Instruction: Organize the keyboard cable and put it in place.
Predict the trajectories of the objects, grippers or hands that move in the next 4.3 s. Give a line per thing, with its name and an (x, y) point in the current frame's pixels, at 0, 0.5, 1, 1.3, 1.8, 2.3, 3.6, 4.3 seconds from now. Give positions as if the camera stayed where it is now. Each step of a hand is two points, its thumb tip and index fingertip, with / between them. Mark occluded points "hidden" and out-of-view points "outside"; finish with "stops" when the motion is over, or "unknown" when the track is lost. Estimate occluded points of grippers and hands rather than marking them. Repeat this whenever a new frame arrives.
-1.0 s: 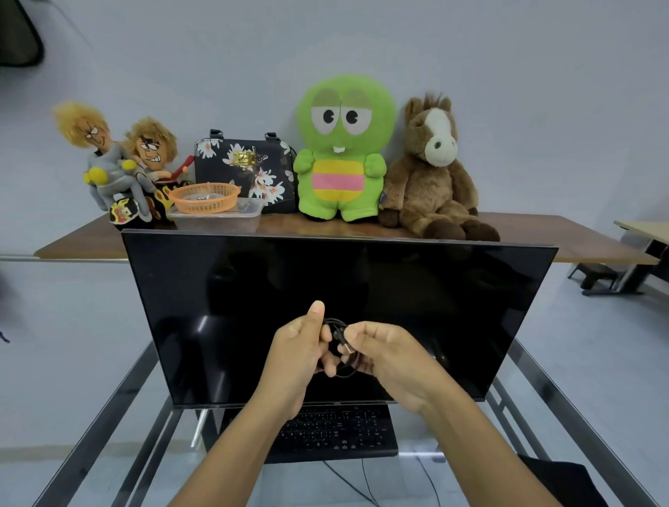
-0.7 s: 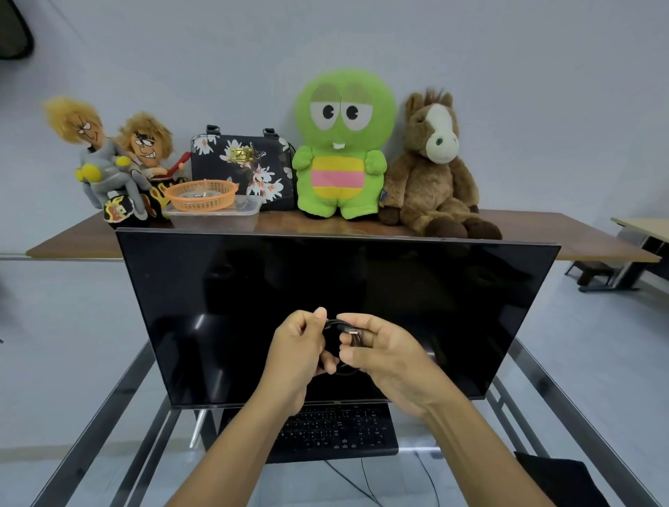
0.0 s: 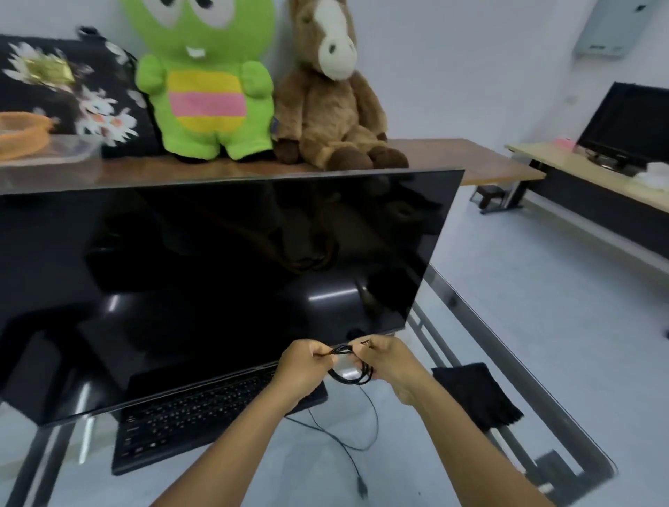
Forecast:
coiled black cable: (349, 365) (356, 392) (342, 381) (342, 381) (334, 383) (334, 383) hidden hidden
yellow brush with orange bristles: hidden (433, 408) (433, 408) (433, 408) (435, 410) (436, 411) (446, 138) (434, 175)
black cleaning cloth: (479, 395) (479, 395) (479, 395) (479, 395) (479, 395) (474, 398) (499, 122) (466, 168)
left hand: (338, 355)/(339, 362) (354, 407)/(353, 385) (351, 407)/(336, 382) (351, 408)/(336, 385) (394, 387)/(383, 375) (437, 394)/(425, 411) (442, 123)/(430, 133) (430, 164)/(421, 172)
right hand: (356, 347)/(348, 353) (371, 381)/(367, 388) (353, 376)/(356, 372) (351, 374)/(357, 365) (413, 368)/(417, 360) (489, 380)/(500, 372) (505, 83)/(501, 99) (472, 147)/(472, 138)

